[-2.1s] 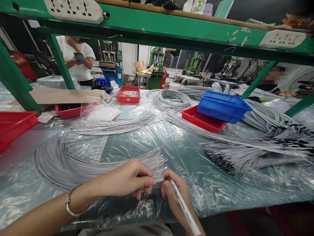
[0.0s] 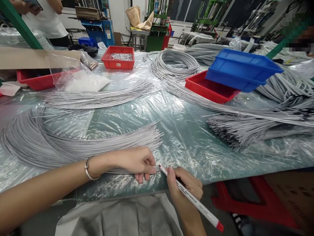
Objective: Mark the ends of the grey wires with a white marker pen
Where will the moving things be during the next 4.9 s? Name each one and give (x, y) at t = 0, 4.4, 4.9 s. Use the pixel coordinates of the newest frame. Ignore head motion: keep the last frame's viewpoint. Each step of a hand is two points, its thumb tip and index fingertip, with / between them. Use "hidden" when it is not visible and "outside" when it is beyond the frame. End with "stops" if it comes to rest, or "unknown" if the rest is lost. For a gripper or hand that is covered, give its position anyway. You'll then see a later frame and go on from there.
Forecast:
right hand: (170, 167)/(170, 183) (302, 165)/(242, 152) (271, 160)/(221, 154)

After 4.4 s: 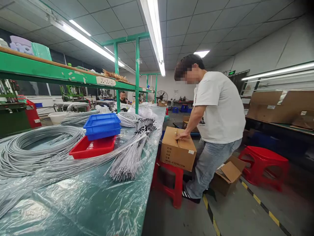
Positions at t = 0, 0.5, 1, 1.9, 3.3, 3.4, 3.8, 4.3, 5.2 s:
right hand: (143, 175)/(128, 194) (135, 188)/(120, 215) outside outside unknown

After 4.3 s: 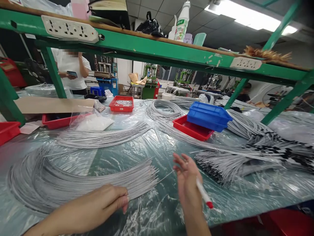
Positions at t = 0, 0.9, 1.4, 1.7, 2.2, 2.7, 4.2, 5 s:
white marker pen with red end: (202, 191) (165, 208) (164, 208) (165, 205) (163, 212) (150, 207) (167, 212) (192, 232)
small bunch of grey wires: (64, 205) (62, 212) (60, 211) (61, 209) (60, 207) (65, 207) (68, 205) (74, 207)
left hand: (130, 196)/(124, 212) (135, 195)/(130, 205) (134, 200)/(130, 210) (139, 198)/(135, 212) (139, 184)/(130, 198) (141, 181)/(136, 193) (151, 181)/(142, 195) (163, 217)/(146, 224)
right hand: (185, 157)/(179, 155) (140, 191)/(143, 204) (141, 182)/(145, 204) (141, 182)/(141, 203) (154, 181)/(152, 162) (145, 187)/(145, 169) (155, 190)/(154, 169) (170, 203)/(173, 224)

